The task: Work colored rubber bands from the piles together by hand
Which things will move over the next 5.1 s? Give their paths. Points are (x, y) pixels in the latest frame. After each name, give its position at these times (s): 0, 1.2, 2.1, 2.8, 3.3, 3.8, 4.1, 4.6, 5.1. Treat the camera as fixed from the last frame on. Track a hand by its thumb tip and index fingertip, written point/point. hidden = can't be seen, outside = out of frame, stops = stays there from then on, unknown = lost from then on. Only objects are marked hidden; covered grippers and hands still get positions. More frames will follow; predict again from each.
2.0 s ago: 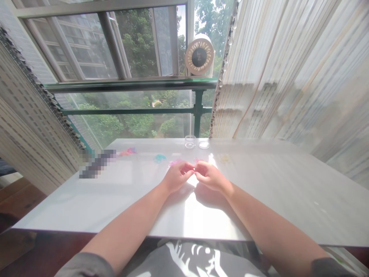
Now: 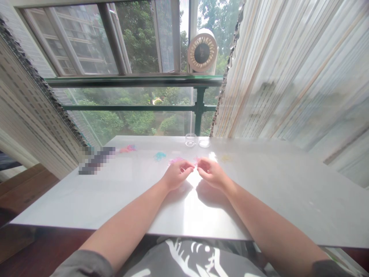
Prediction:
left hand: (192, 169)/(195, 170) (191, 168)/(193, 169) (190, 168)/(192, 170) (191, 169)/(193, 171) (191, 169)/(193, 171) (190, 168)/(192, 171) (190, 168)/(192, 170) (122, 158)/(125, 155) (137, 158)/(137, 158)
right hand: (200, 171)/(200, 171) (215, 161)/(212, 161) (234, 158)/(229, 155) (229, 152)/(226, 152) (231, 154)/(227, 152) (225, 153)/(219, 152) (205, 170)/(199, 171) (195, 180)/(198, 188) (195, 181)/(198, 188)

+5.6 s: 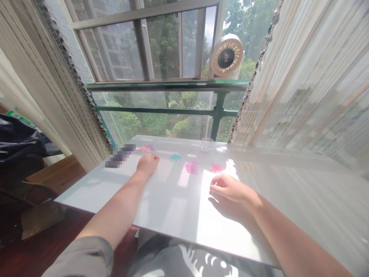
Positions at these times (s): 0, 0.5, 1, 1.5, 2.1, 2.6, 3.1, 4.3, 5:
left hand: (157, 160)/(158, 161) (158, 159)/(158, 157) (178, 160)/(179, 160) (207, 173)/(211, 175) (209, 177)/(209, 180) (208, 175)/(207, 181) (207, 174)/(206, 180) (207, 173)/(204, 178) (203, 170)/(201, 175)
right hand: (213, 188)/(214, 195) (213, 188)/(213, 194) (212, 185)/(210, 189) (212, 180)/(210, 184) (212, 180)/(214, 187) (213, 180)/(215, 185) (214, 180)/(215, 186) (216, 178)/(217, 182) (226, 170)/(222, 169)

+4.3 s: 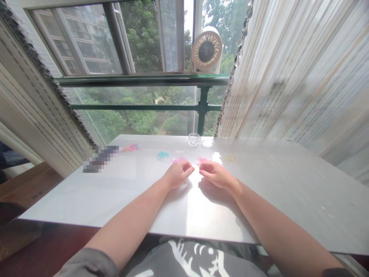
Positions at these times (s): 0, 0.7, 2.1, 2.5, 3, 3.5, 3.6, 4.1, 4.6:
left hand: (193, 168)/(192, 173) (190, 166)/(188, 170) (134, 158)/(132, 157) (135, 158)/(134, 159) (133, 155)/(135, 158) (182, 161)/(183, 163) (192, 165)/(192, 167) (191, 168)/(190, 172) (194, 169)/(192, 173)
right hand: (202, 172)/(203, 176) (212, 163)/(209, 163) (199, 177)/(203, 182) (199, 180)/(203, 185) (198, 180)/(202, 185) (197, 178)/(196, 177) (197, 178)/(195, 176) (197, 175)/(197, 174) (198, 173)/(197, 171)

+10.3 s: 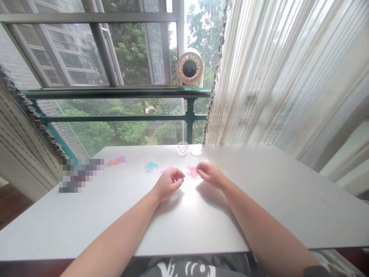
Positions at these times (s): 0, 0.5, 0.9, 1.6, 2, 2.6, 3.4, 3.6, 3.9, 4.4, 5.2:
left hand: (183, 179)/(185, 179) (182, 179)/(183, 178) (183, 180)/(184, 178) (183, 180)/(184, 179) (183, 180)/(184, 179) (183, 180)/(184, 180) (183, 180)/(184, 180) (183, 180)/(184, 179) (183, 180)/(184, 180) (183, 181)/(184, 180) (119, 170)/(118, 166)
right hand: (200, 171)/(199, 173) (221, 165)/(218, 166) (214, 162)/(217, 157) (218, 162)/(215, 162) (224, 157)/(219, 158) (243, 151)/(231, 154) (226, 159)/(228, 165) (229, 154)/(229, 160) (227, 155)/(227, 160) (224, 154)/(223, 160) (187, 190)/(198, 191)

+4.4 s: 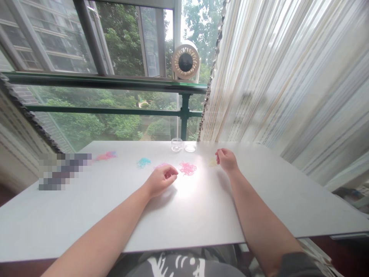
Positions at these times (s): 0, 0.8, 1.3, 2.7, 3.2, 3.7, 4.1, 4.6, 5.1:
small bunch of colored rubber bands: (178, 175) hidden hidden (184, 167) (181, 173) (181, 174) (181, 176) stops
left hand: (177, 177)/(178, 176) (110, 165)/(109, 161) (117, 166)/(116, 163) (181, 169)/(182, 167) (180, 174)/(179, 173) (180, 176)/(181, 176) (180, 177)/(181, 178) (180, 178)/(180, 179) (180, 178)/(179, 181)
right hand: (218, 151)/(216, 157) (181, 186)/(191, 187) (182, 186)/(191, 187) (185, 173)/(184, 168) (184, 176)/(182, 176) (184, 176)/(183, 178) (184, 176)/(183, 178) (184, 178)/(184, 180) (184, 178)/(184, 181)

